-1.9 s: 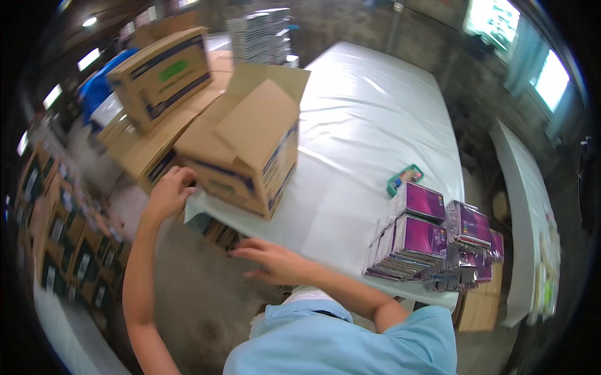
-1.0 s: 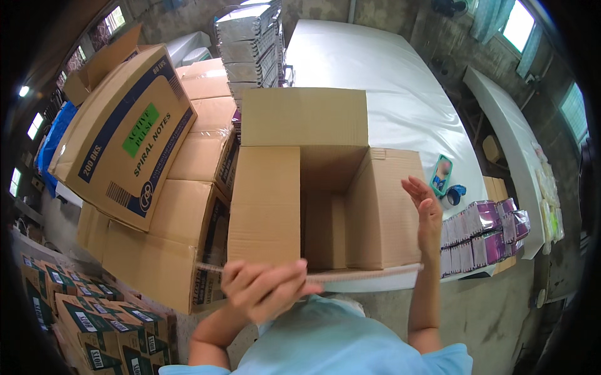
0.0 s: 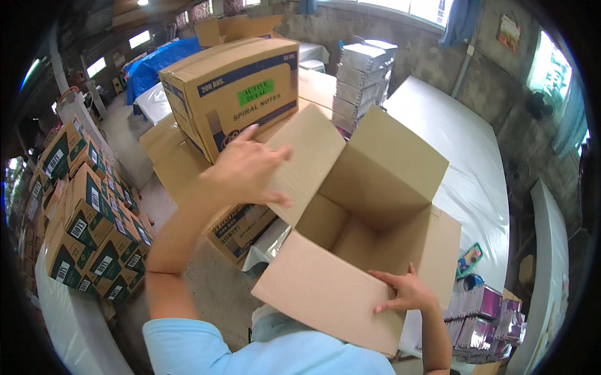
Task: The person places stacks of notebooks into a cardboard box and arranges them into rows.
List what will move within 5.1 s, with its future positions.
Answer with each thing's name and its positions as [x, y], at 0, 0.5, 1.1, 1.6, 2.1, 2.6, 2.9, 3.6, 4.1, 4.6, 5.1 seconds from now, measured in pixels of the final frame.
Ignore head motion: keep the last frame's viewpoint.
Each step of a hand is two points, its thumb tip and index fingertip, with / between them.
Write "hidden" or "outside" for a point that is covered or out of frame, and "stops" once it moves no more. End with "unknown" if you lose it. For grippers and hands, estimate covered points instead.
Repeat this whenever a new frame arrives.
open cardboard box: [352, 230] [383, 248] [383, 240] [383, 240] [383, 240] [391, 261] [391, 259] [387, 244] [387, 244] [387, 244] [393, 246]
double pack of purple notebooks: [361, 62] [361, 62] [361, 62] [363, 78] [443, 174] [437, 229] [405, 230] [360, 198] stops
double pack of purple notebooks: [354, 96] [354, 96] [354, 96] [354, 96] [354, 96] [354, 96] [354, 96] [354, 96] [364, 99] [411, 154] [396, 230]
left hand: [296, 213]/[295, 171] [308, 289]/[308, 247] [333, 121]/[320, 96] [357, 94]/[348, 74] [363, 213]/[393, 162] [321, 292]/[329, 280] [322, 294]/[328, 281] [321, 134]/[309, 119] [361, 121]/[350, 100] [387, 185]/[374, 121] [338, 269]/[353, 238]
right hand: [372, 314]/[374, 270] [370, 321]/[387, 318] [408, 184]/[412, 153] [382, 57]/[373, 66] [467, 199]/[444, 178] [430, 256]/[465, 227] [401, 245]/[419, 231] [379, 220]/[390, 219] [380, 95]/[368, 97] [448, 177]/[427, 160] [399, 228]/[393, 231]

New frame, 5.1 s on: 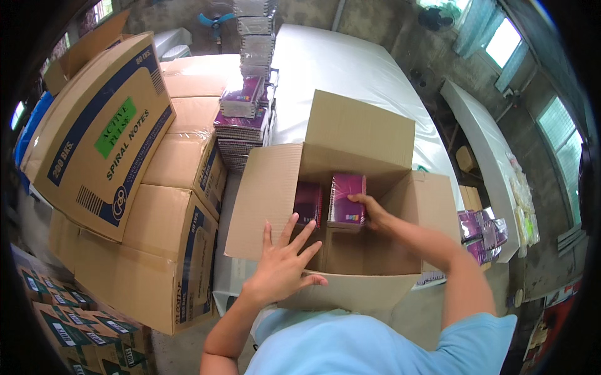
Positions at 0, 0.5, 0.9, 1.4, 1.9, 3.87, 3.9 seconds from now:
open cardboard box: [355, 220] [352, 218] [350, 213] [340, 212] [340, 212] [346, 218] [346, 218]
double pack of purple notebooks: [347, 200] [339, 210] [333, 210] [324, 209] [335, 206] stops
pack of purple notebooks: [242, 97] [242, 97] [242, 97] [242, 97] [239, 80] [357, 227] [358, 227]
left hand: [324, 286]/[318, 244] [321, 287]/[317, 247] [329, 291]/[329, 248] [231, 117]/[200, 117] [229, 87]/[227, 93] [311, 251]/[314, 206] [309, 251]/[312, 206]
right hand: [349, 197]/[342, 200] [336, 200]/[339, 204] [343, 197]/[332, 204] [334, 192]/[340, 198] [330, 136]/[328, 144] [357, 246]/[360, 215] [357, 244]/[361, 214]

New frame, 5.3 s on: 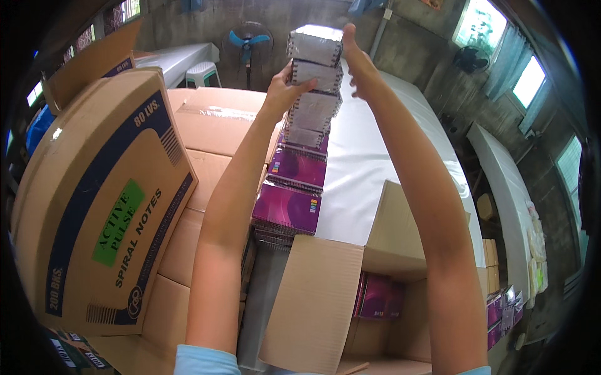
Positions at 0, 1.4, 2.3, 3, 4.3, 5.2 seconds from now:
open cardboard box: [390, 305] [390, 305] [390, 305] [373, 314] [380, 317] [380, 317]
pack of purple notebooks: [316, 45] [425, 305] [398, 302] stops
pack of purple notebooks: [316, 76] [372, 304] [386, 330] [320, 334] [335, 344] [335, 344]
pack of purple notebooks: [315, 105] [315, 105] [315, 105] [315, 105] [315, 105] [468, 262]
pack of purple notebooks: [309, 123] [309, 123] [309, 123] [309, 123] [309, 123] [420, 285]
pack of purple notebooks: [304, 139] [304, 139] [304, 139] [304, 139] [298, 134] [365, 281]
left hand: [316, 82]/[303, 67] [347, 298]/[379, 277] [372, 343]/[370, 304] outside [301, 147]/[280, 115] [417, 300]/[392, 266]
right hand: [342, 24]/[342, 50] [413, 316]/[427, 275] [401, 308]/[373, 320] [324, 351]/[336, 340] [348, 77]/[344, 99] [473, 261]/[439, 241]

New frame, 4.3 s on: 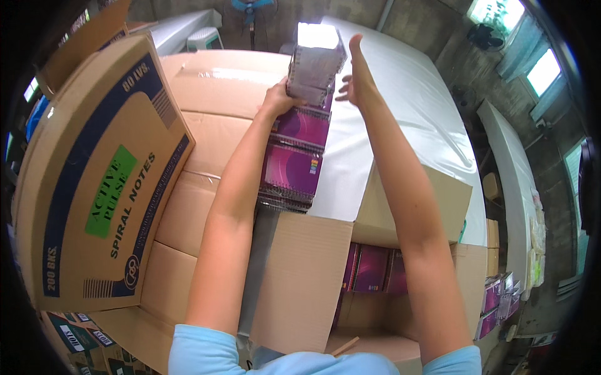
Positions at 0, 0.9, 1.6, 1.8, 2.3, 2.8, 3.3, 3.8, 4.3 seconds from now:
pack of purple notebooks: [317, 47] [476, 239] [469, 314] [449, 305] [354, 306] [359, 304] hidden hidden hidden
pack of purple notebooks: [312, 73] [424, 258] [392, 318] [317, 310] [232, 292] [256, 299] [343, 324] [403, 316] [384, 315]
pack of purple notebooks: [306, 93] [369, 253] [359, 339] hidden hidden hidden [302, 348] [331, 322] [319, 316]
left hand: [309, 106]/[287, 73] [422, 279]/[398, 237] [337, 326]/[371, 301] [280, 318]/[319, 292] [214, 325]/[232, 303] [215, 333]/[231, 310] [284, 349]/[297, 314] [318, 327]/[333, 298] [304, 326]/[318, 303]
right hand: [360, 35]/[355, 58] [482, 243]/[449, 216] [480, 344]/[481, 240] [440, 294]/[435, 270] [353, 313]/[371, 305] [354, 311]/[365, 309] [394, 317]/[387, 267] [387, 319]/[403, 280] [374, 322]/[388, 297]

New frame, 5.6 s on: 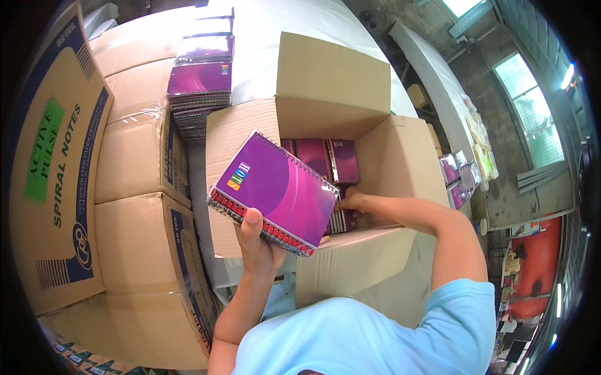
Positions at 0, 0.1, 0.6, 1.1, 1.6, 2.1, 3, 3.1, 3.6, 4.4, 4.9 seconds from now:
open cardboard box: [336, 178] [336, 178] [336, 178] [336, 178] [336, 178] [336, 178] [336, 178] [336, 178] [336, 178] [336, 178] [323, 174]
pack of purple notebooks: [340, 214] [342, 215] [343, 214] [342, 214] [336, 207] [326, 151] [355, 213] [355, 215] [347, 211] [354, 214] [354, 214]
pack of purple notebooks: [274, 193] [272, 193] [270, 196] [279, 196] [278, 199] [265, 205] [258, 201] [258, 200] [260, 201] [355, 168] [279, 215]
left hand: [245, 212]/[259, 180] [248, 210]/[261, 180] [239, 217]/[258, 185] [243, 217]/[261, 184] [246, 221]/[259, 186] [218, 221]/[238, 185] [228, 233]/[255, 192] [229, 235]/[257, 194] [230, 234]/[254, 194] [321, 177]/[257, 128] [316, 262]/[296, 233]
right hand: [330, 211]/[346, 196] [335, 216]/[343, 201] [341, 208]/[347, 185] [356, 224]/[345, 201] [327, 216]/[347, 191] [339, 176]/[346, 142] [335, 215]/[351, 182] [334, 215]/[352, 184] [342, 228]/[334, 201] [365, 161]/[338, 151] [285, 227]/[294, 221]

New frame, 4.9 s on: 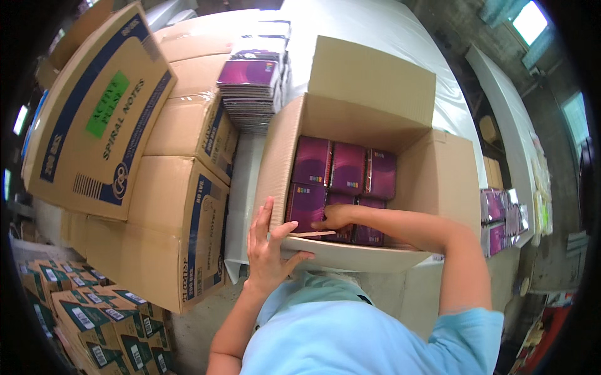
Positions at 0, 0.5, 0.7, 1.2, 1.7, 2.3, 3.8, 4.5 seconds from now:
pack of purple notebooks: [248, 74] [248, 74] [248, 74] [244, 70] [308, 83] [350, 215] [345, 215] [345, 215]
pack of purple notebooks: [248, 97] [248, 97] [248, 97] [251, 92] [262, 126] [219, 202] [376, 220] [376, 220]
pack of purple notebooks: [257, 50] [257, 50] [257, 50] [257, 50] [257, 50] [257, 50] [257, 50] [253, 62]
left hand: [314, 257]/[296, 217] [228, 88]/[240, 99] [241, 71]/[258, 76] [236, 70]/[241, 67] [214, 131]/[248, 97] [173, 214]/[193, 179] [296, 258]/[279, 213] [239, 62]/[259, 58]
right hand: [310, 222]/[324, 221] [295, 131]/[300, 132] [268, 55]/[283, 65] [253, 66]/[279, 51] [293, 85]/[322, 36] [353, 211]/[361, 206] [322, 136]/[323, 125] [257, 67]/[285, 63]

